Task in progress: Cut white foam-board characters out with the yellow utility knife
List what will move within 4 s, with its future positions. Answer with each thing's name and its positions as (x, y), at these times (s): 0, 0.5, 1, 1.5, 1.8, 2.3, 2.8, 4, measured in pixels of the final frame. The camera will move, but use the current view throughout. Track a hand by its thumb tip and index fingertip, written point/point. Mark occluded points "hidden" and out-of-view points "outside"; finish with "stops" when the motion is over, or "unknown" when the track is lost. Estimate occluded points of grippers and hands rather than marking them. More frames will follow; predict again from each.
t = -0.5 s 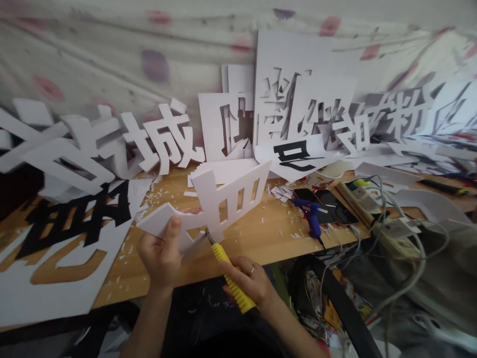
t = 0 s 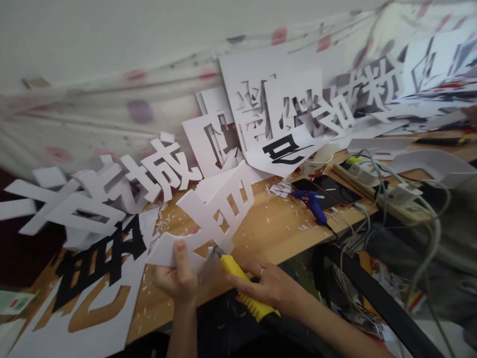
white foam-board character: (207, 217) (192, 218) (215, 223) (227, 217) (230, 216) (230, 213) (222, 223) (223, 247)
yellow utility knife: (270, 268) (297, 254) (282, 241) (291, 246) (298, 246) (297, 249) (288, 256) (253, 226)
left hand: (181, 238)/(184, 234) (141, 235)/(153, 229) (176, 232)/(145, 232) unknown

